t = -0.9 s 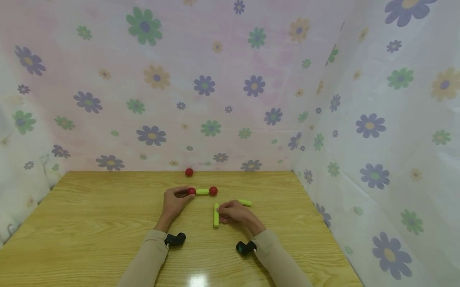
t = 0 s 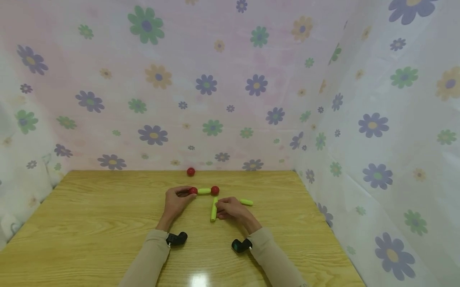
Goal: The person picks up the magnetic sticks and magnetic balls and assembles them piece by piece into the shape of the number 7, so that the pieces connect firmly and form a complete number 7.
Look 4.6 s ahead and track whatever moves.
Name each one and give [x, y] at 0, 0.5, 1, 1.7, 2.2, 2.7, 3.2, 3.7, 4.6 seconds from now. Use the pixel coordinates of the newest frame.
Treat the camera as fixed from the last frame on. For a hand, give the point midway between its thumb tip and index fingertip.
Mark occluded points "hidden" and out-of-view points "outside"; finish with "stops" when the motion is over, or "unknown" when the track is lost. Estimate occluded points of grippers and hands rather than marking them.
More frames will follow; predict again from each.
right hand: [219, 205] [218, 204] [217, 202] [218, 201] [218, 202] [220, 203] [225, 206] [229, 212] [239, 215]

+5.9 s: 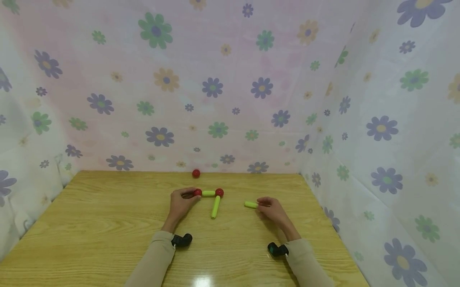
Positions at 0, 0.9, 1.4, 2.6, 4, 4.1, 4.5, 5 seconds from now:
short yellow-green magnetic stick: [251, 205] [251, 204] [252, 204] [247, 208] [226, 223] [226, 223] [226, 222] [223, 226]
right hand: [262, 206] [256, 208] [256, 207] [252, 210] [230, 219] [229, 218] [228, 218] [226, 221]

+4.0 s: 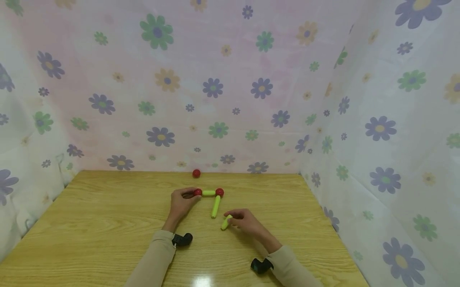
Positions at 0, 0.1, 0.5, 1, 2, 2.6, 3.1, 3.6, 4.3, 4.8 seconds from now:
short yellow-green magnetic stick: [226, 222] [226, 222] [226, 222] [223, 225] [219, 224] [214, 227] [213, 225] [212, 224] [214, 221] [214, 221]
right hand: [230, 218] [229, 218] [228, 217] [226, 221] [222, 224] [217, 227] [215, 224] [216, 223] [217, 220] [217, 219]

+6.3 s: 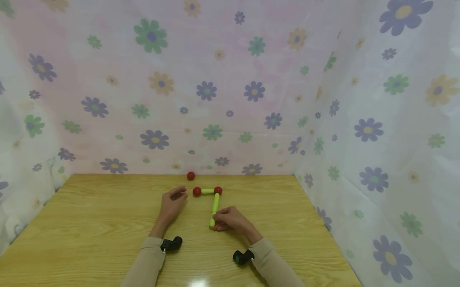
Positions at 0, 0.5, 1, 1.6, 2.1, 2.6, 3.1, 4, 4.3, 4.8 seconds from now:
red magnetic ball: [190, 175] [190, 175] [190, 175] [191, 176] [185, 181] [184, 184] [181, 189] [183, 196] [185, 200] [193, 215]
left hand: [190, 192] [183, 182] [186, 180] [194, 172] [194, 181] [192, 184] [189, 188] [186, 193] [189, 198] [199, 215]

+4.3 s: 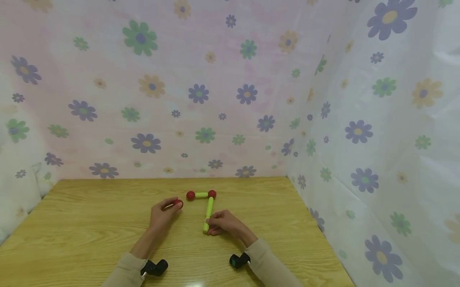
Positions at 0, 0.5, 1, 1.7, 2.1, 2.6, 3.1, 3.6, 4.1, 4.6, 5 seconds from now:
red magnetic ball: [178, 204] [187, 219] [191, 229] [193, 228] [194, 231] [194, 230] [197, 230] stops
left hand: [183, 202] [193, 219] [197, 229] [198, 227] [199, 231] [200, 229] [202, 230] stops

